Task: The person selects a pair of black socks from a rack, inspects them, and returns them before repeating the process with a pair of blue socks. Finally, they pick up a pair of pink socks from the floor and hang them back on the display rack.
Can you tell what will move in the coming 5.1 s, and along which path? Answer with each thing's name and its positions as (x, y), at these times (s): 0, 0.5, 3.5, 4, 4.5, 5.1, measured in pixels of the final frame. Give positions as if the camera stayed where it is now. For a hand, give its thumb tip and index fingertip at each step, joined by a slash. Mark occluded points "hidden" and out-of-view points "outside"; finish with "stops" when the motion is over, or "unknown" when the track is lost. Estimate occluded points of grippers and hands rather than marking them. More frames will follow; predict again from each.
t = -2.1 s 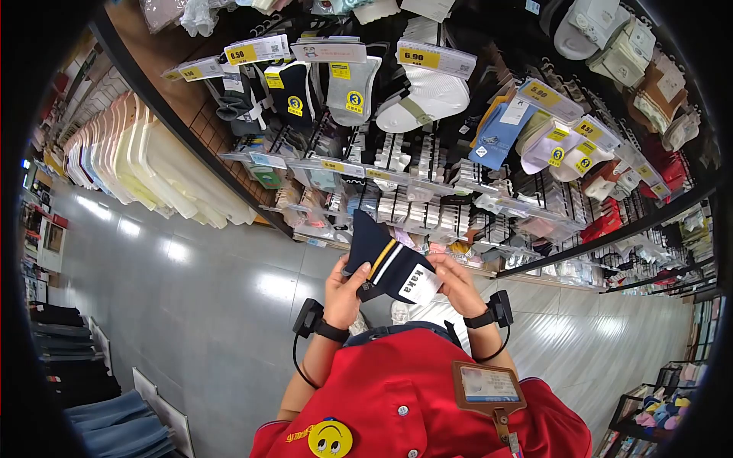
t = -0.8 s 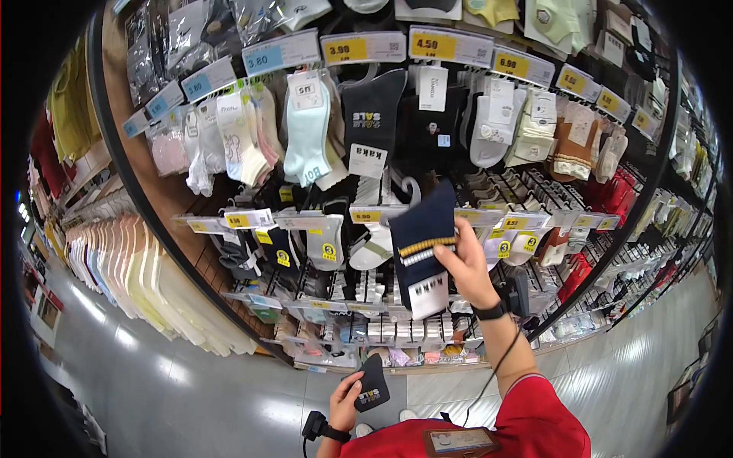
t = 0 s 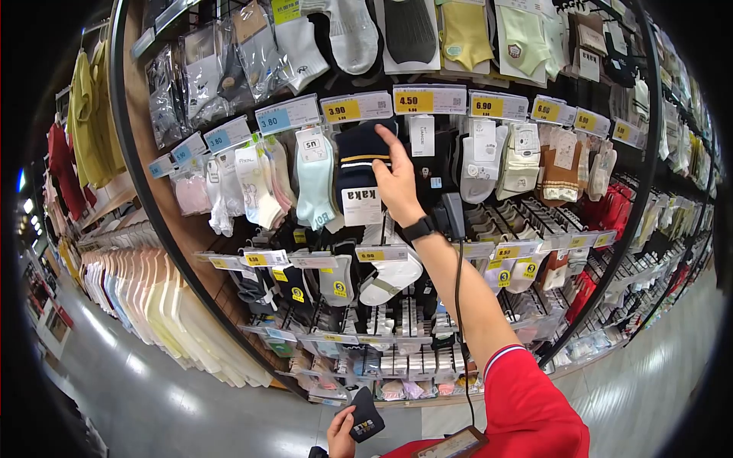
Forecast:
dark gray socks with SALE lettering: (364, 417) (340, 409) (366, 165) stops
left hand: (349, 416)/(353, 409) (336, 419)/(304, 402) unknown
right hand: (379, 163)/(381, 130) (372, 202)/(380, 173) unknown

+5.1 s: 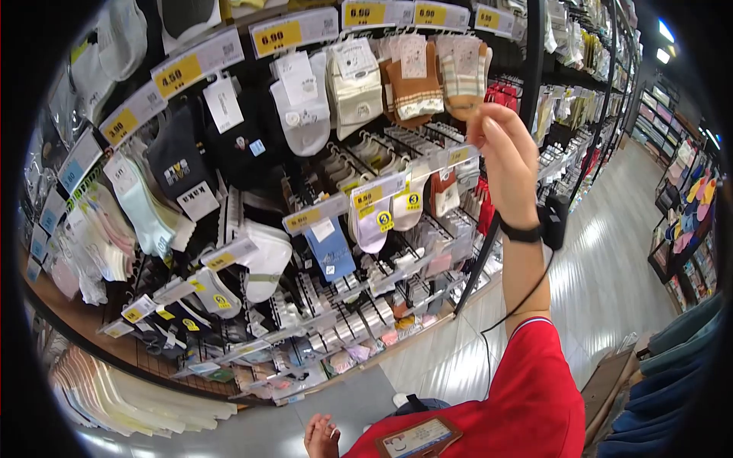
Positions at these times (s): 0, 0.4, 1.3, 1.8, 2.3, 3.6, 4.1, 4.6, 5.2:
left hand: (324, 427)/(325, 416) (319, 421)/(319, 412) (313, 426)/(313, 417) (317, 427)/(317, 419) (315, 428)/(316, 419) (322, 426)/(323, 417) (337, 440)/(348, 416) (352, 434)/(347, 413) (345, 420)/(348, 416)
right hand: (492, 128)/(487, 116) (511, 435)/(500, 452) outside outside/(541, 444) outside (386, 417)/(341, 402) (348, 452)/(354, 438) (347, 452)/(356, 433) (326, 432)/(329, 422)

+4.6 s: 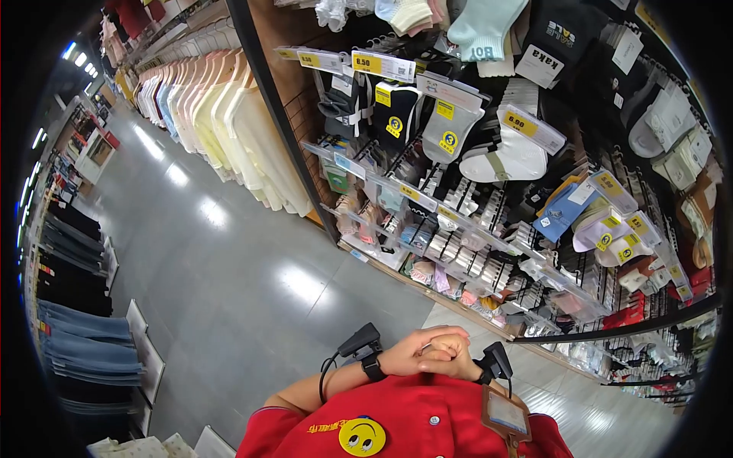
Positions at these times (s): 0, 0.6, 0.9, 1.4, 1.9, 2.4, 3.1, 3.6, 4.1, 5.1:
left hand: (450, 359)/(465, 338) (446, 339)/(448, 336) (443, 335)/(447, 330) (429, 335)/(441, 343) (429, 343)/(434, 342) (422, 351)/(429, 326) (415, 348)/(435, 335) (415, 352)/(430, 352) (402, 330)/(407, 315) (372, 390)/(375, 386)
right hand: (419, 366)/(444, 359) (430, 334)/(441, 329) (430, 328)/(438, 326) (445, 344)/(442, 312) (440, 337)/(434, 314) (420, 354)/(425, 323) (406, 350)/(391, 339) (408, 355)/(398, 350) (447, 327)/(442, 326) (444, 287)/(441, 289)

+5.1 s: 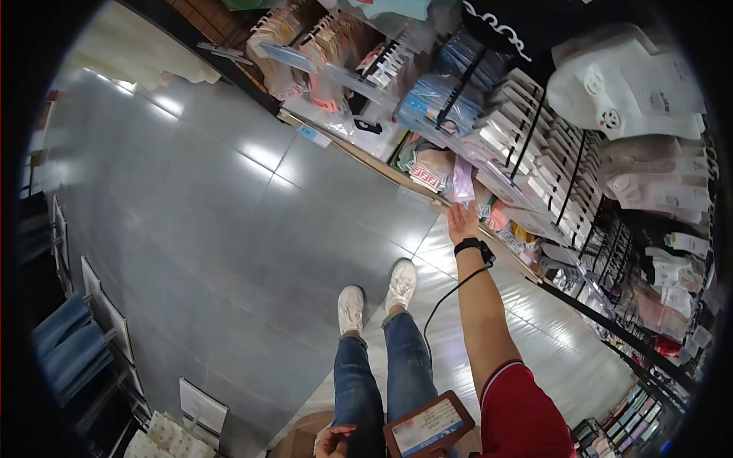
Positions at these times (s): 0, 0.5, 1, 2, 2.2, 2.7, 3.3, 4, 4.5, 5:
lilac-pink socks in clear smiley packet: (460, 181) (454, 260) hidden hidden hidden hidden hidden outside outside (636, 446)
left hand: (347, 440)/(352, 433) (342, 455)/(347, 449) outside unknown
right hand: (470, 203)/(461, 202) (461, 297)/(461, 295) outside unknown

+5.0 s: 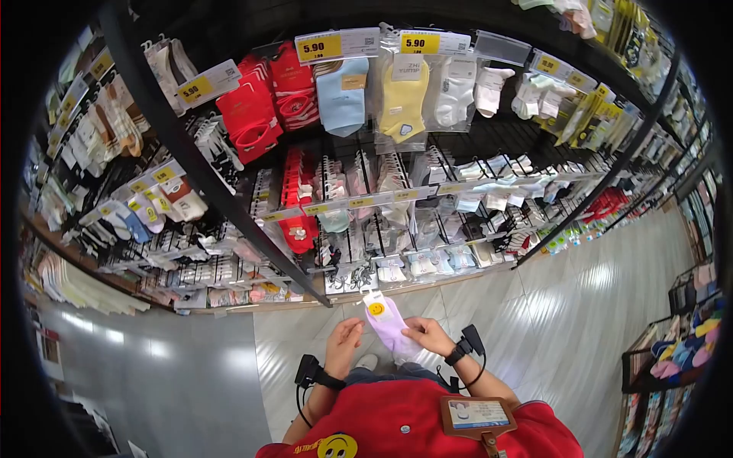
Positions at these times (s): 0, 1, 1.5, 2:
lilac-pink socks in clear smiley packet: (389, 324) (374, 217) (367, 218) (351, 219)
left hand: (357, 328)/(359, 322) (311, 363)/(315, 360) (313, 361)/(318, 358) (316, 369)/(320, 365)
right hand: (404, 332)/(403, 325) (385, 221)/(384, 217) (381, 228)/(386, 221) (415, 338)/(416, 335)

